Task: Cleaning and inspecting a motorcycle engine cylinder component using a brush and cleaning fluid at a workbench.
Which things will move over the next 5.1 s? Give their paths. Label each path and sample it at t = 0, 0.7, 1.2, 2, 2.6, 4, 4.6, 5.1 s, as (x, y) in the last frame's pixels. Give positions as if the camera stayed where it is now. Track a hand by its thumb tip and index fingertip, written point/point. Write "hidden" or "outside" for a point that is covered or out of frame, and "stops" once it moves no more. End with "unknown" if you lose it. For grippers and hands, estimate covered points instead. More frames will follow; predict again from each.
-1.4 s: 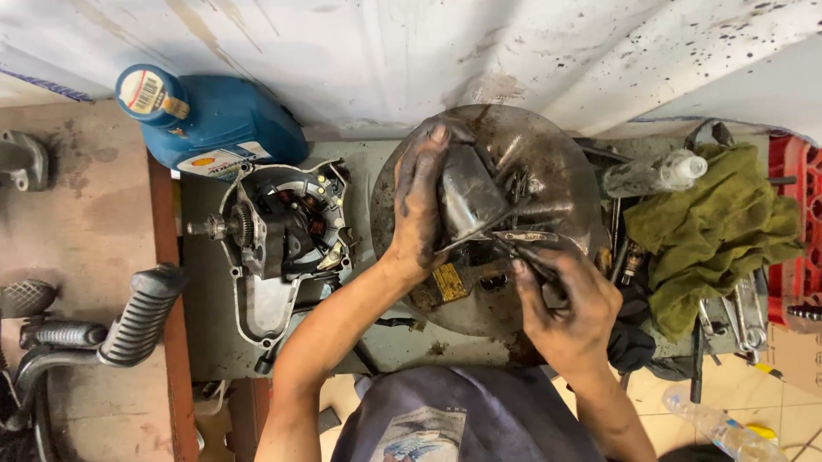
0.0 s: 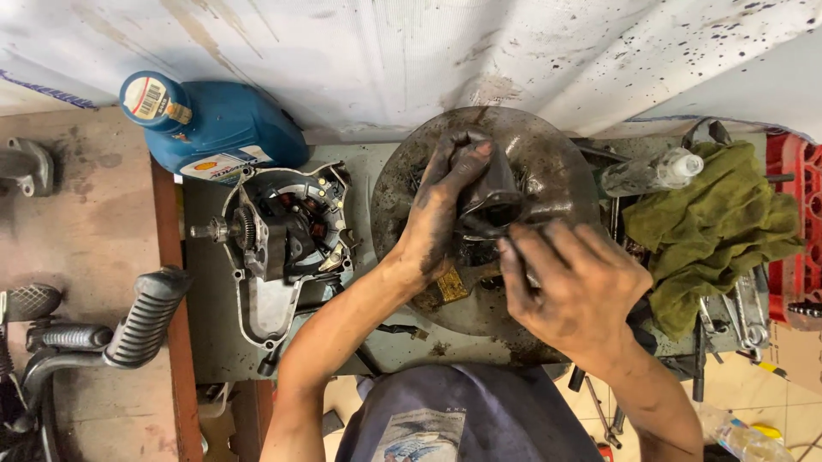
grey metal cylindrical housing: (485, 186) (491, 194) (497, 215) (503, 250) (535, 233) (508, 262) (508, 261) (526, 251)
black-handled cleaning brush: (493, 231) (509, 240) (534, 260) (546, 264) (596, 254) (582, 270) (576, 263) (551, 274)
left hand: (479, 152)/(485, 142) (481, 177)/(497, 152) (490, 170)/(502, 152) (475, 303)/(523, 197) (529, 293)/(532, 171) (515, 324)/(522, 193) (496, 337)/(525, 226) (516, 298)/(510, 183)
right hand: (509, 242)/(519, 231) (526, 283)/(530, 239) (542, 273)/(541, 242) (568, 279)/(544, 264) (599, 281)/(590, 246) (594, 311)/(569, 257) (601, 291)/(563, 260) (631, 288)/(578, 286)

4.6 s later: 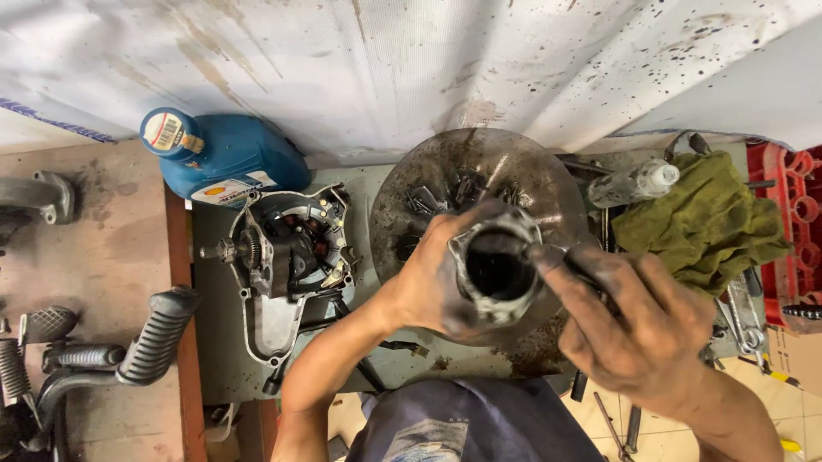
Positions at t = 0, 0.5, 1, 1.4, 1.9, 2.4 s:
grey metal cylindrical housing: (500, 266) (513, 254) (508, 239) (514, 242) (507, 243) (518, 230)
black-handled cleaning brush: (563, 264) (538, 274) (592, 271) (564, 250) (542, 260) (601, 263)
left hand: (492, 339)/(514, 232) (509, 300)/(493, 191) (510, 296)/(441, 193) (516, 295)/(512, 198) (518, 282)/(482, 195) (509, 267)/(487, 180)
right hand: (588, 291)/(550, 262) (612, 285)/(563, 285) (595, 303)/(569, 246) (598, 288)/(553, 243) (574, 292)/(540, 261) (589, 295)/(577, 252)

